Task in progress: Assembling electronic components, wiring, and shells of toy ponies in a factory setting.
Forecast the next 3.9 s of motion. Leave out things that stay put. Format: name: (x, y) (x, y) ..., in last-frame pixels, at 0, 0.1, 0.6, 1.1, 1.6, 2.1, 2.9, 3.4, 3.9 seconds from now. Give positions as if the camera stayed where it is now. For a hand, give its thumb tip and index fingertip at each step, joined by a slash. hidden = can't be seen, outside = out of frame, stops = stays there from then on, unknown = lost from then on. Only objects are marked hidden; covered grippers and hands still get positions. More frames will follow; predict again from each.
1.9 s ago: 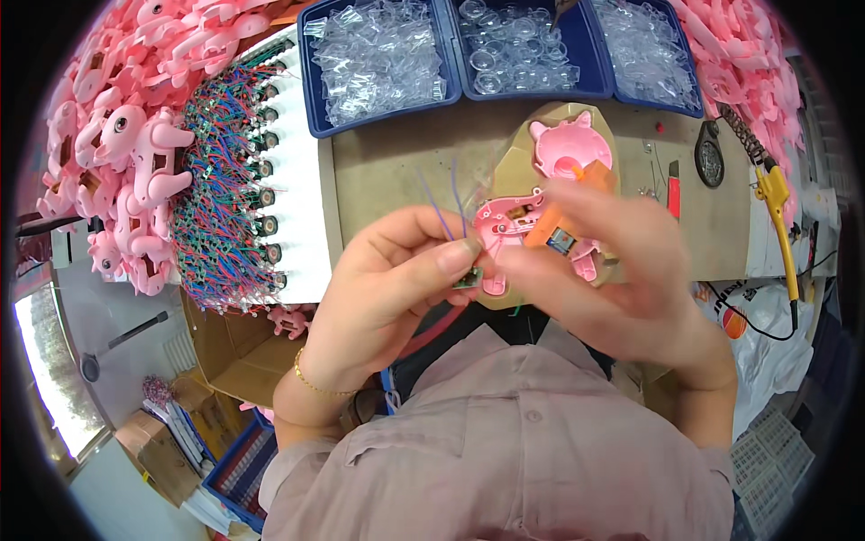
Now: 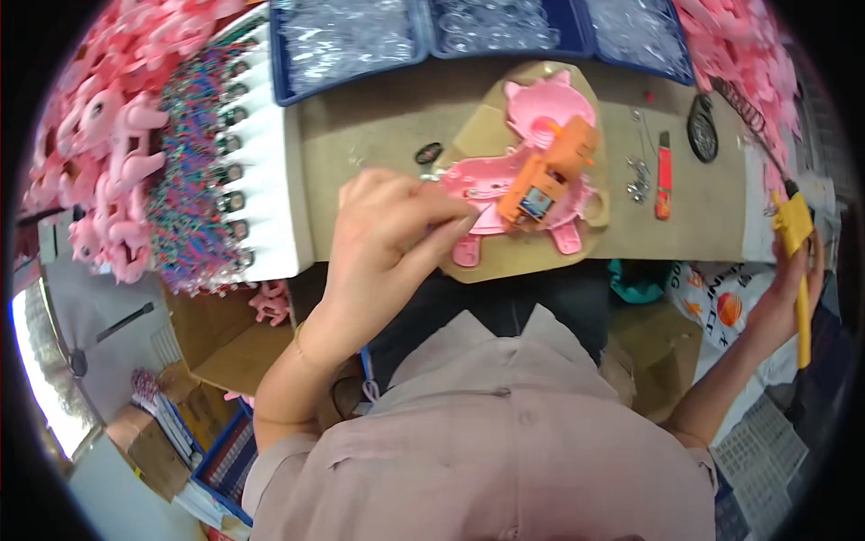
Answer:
multicolored wire harness with speaker and LEDs: (435, 183) (436, 193) (472, 215) (475, 253) (478, 253) (454, 248) (479, 247) stops
yellow soldering gun: (793, 223) (768, 251) (647, 356) (625, 340) (624, 344) (670, 339) (678, 313) (642, 318) (632, 334)
left hand: (464, 222)/(467, 209) (473, 246)/(476, 234) (500, 253)/(492, 249) (501, 246)/(488, 245) (500, 243)/(491, 243) (454, 269)/(462, 220) (508, 231)/(501, 225) stops
right hand: (798, 244)/(807, 221) (775, 291)/(790, 259) (622, 412)/(680, 372) (600, 394)/(639, 364) (602, 394)/(627, 367) (694, 391)/(668, 318) (662, 390)/(731, 318) (634, 383)/(684, 311) (636, 387)/(631, 308)

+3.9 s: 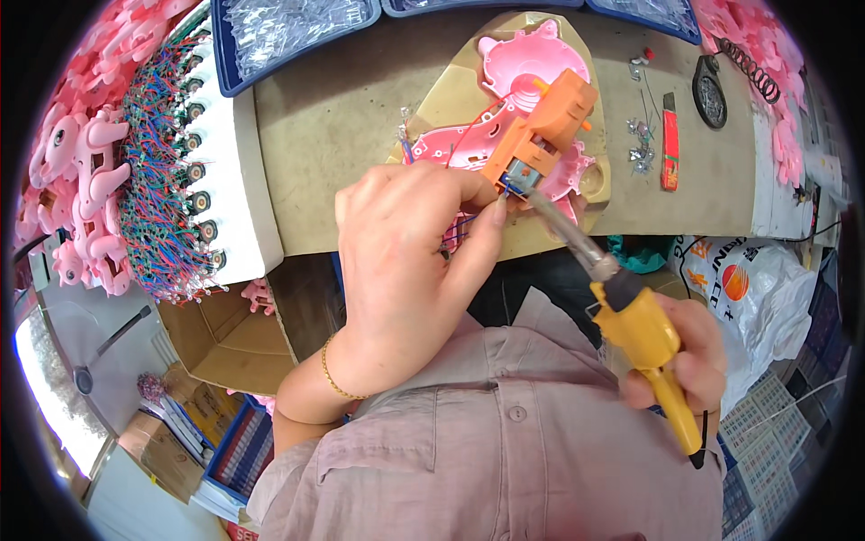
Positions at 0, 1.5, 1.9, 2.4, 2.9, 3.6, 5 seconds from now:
multicolored wire harness with speaker and LEDs: (457, 230) (411, 157) (410, 162) (411, 155) (405, 158) (405, 157) (482, 167)
yellow soldering gun: (637, 325) (684, 297) (686, 299) (677, 314) (656, 310) (659, 317) (744, 209)
left hand: (486, 214)/(475, 209) (495, 214)/(497, 200) (492, 216)/(498, 204) (489, 219)/(496, 202) (487, 219)/(494, 201) (485, 222)/(493, 201) (529, 87)/(513, 74)
right hand: (640, 384)/(636, 297) (664, 375)/(736, 309) (660, 386)/(737, 320) (656, 396)/(720, 309) (617, 379)/(674, 305) (648, 370)/(709, 319) (763, 254)/(764, 212)

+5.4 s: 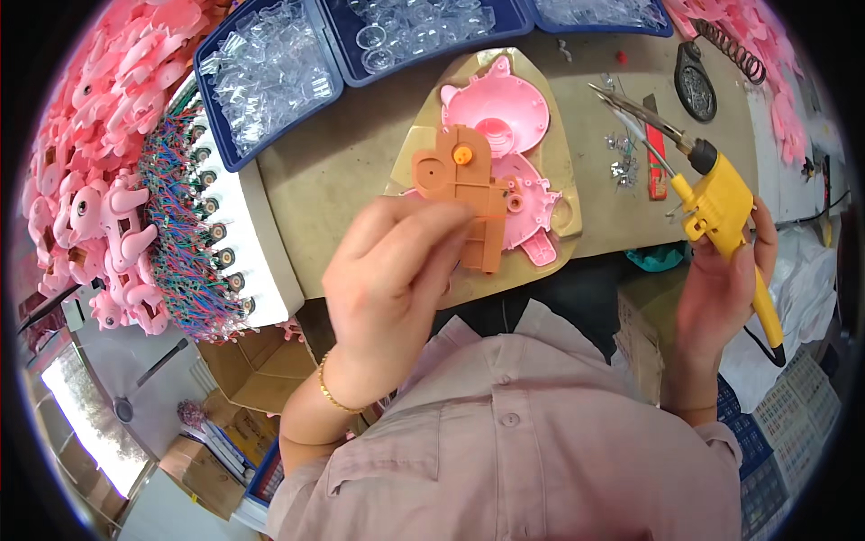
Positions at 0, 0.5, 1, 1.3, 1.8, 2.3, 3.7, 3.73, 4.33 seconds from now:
multicolored wire harness with speaker and LEDs: (441, 240) (436, 259) (437, 263) (445, 257) (423, 270) (402, 283) (401, 217) (397, 217) (409, 215)
yellow soldering gun: (719, 203) (658, 295) (630, 308) (627, 316) (806, 227) (776, 117) stops
left hand: (450, 231)/(451, 210) (483, 226)/(476, 224) (481, 228)/(470, 229) (487, 222)/(477, 223) (457, 241)/(451, 230) (349, 239)/(347, 223) (407, 276)/(376, 247) (402, 274)/(371, 249) (413, 272)/(403, 237)
right hand: (751, 256)/(749, 195) (663, 372)/(714, 283) (639, 361)/(653, 269) (623, 368)/(620, 294) (797, 270)/(812, 228) (727, 168)/(723, 160) (442, 261)/(434, 246) (440, 260)/(434, 245) (411, 222)/(392, 195)

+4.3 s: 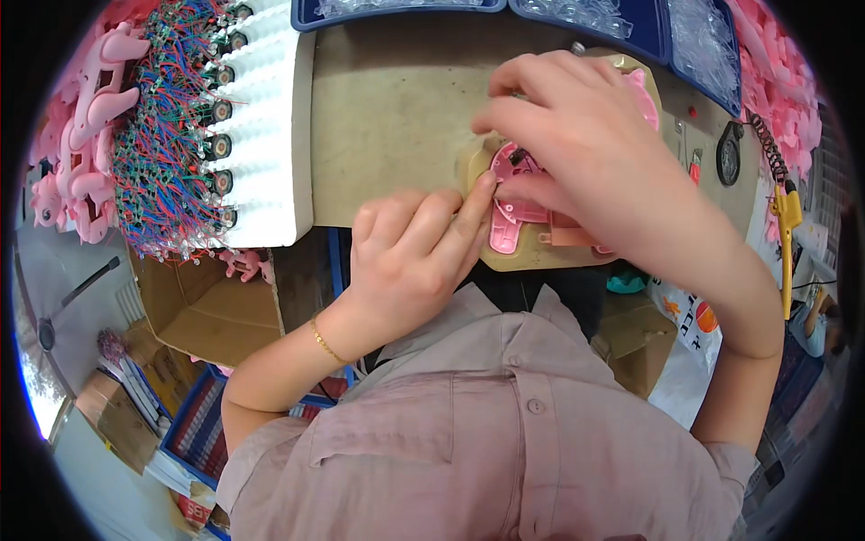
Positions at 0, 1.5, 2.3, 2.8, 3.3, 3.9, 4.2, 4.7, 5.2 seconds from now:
multicolored wire harness with speaker and LEDs: (516, 160) (610, 122) (581, 141) (560, 138) (569, 136) (560, 137) (560, 121) (548, 117) (560, 133)
left hand: (467, 223)/(487, 181) (605, 134)/(589, 111) (585, 165)/(584, 125) (563, 147)/(562, 126) (571, 145)/(568, 124) (564, 146)/(561, 125) (567, 139)/(558, 120) (572, 127)/(562, 103) (558, 142)/(556, 121)
right hand: (519, 167)/(519, 131) (642, 96)/(642, 78) (627, 214)/(626, 196) (572, 199)/(575, 177) (572, 195)/(569, 172) (578, 183)/(573, 166) stops

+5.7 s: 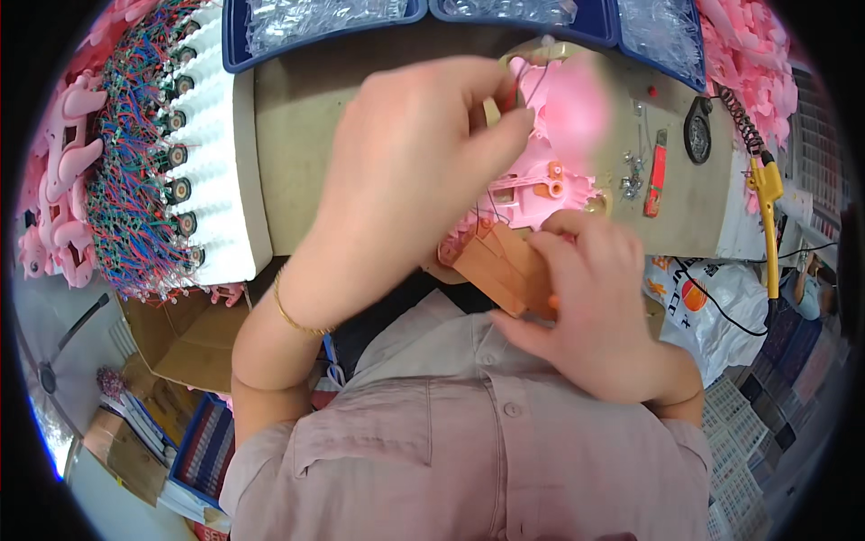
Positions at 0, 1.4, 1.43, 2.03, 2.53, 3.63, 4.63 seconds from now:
multicolored wire harness with speaker and LEDs: (511, 108) (468, 130) (468, 130) (468, 130) (465, 96) (514, 134) (516, 143)
orange plastic motor gearbox: (511, 270) (513, 193) (512, 190) (545, 179) (518, 197) stops
left hand: (511, 117)/(486, 110) (415, 250)/(440, 216) (415, 246)/(441, 210) (512, 224)/(531, 182) (481, 161)/(479, 130) (490, 149)/(477, 137) (492, 156)/(485, 144)
right hand: (520, 308)/(538, 230) (565, 225)/(554, 151) (578, 220)/(578, 144) (578, 206)/(581, 154) (538, 163)/(507, 133) (579, 139)/(577, 109) (559, 123)/(567, 108)

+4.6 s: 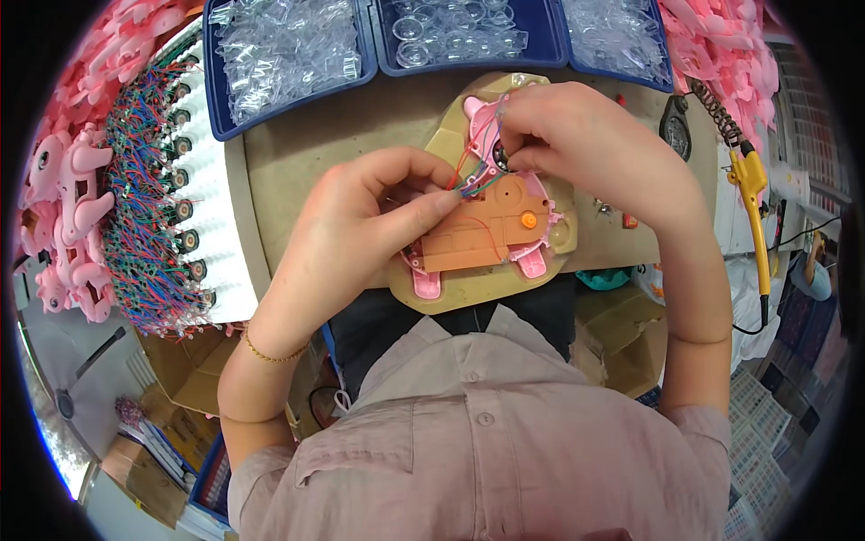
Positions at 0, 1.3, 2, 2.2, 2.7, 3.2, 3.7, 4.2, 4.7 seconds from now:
multicolored wire harness with speaker and LEDs: (476, 183) (495, 218) (560, 225) (558, 215) (514, 220) (473, 225) stops
left hand: (450, 200)/(446, 188) (473, 277)/(486, 231) (520, 233)/(529, 211) (524, 240)/(542, 212) (503, 273)/(511, 231) (479, 270)/(495, 242) (495, 306)/(504, 253) (504, 312)/(502, 250) (502, 309)/(509, 250)
right hand: (519, 155)/(525, 140) (563, 265)/(566, 240) (597, 207)/(591, 190) (594, 197)/(585, 184) (590, 250)/(591, 241) (557, 285)/(565, 279) (562, 226)/(559, 206) (558, 227)/(563, 215) (565, 222)/(574, 209)

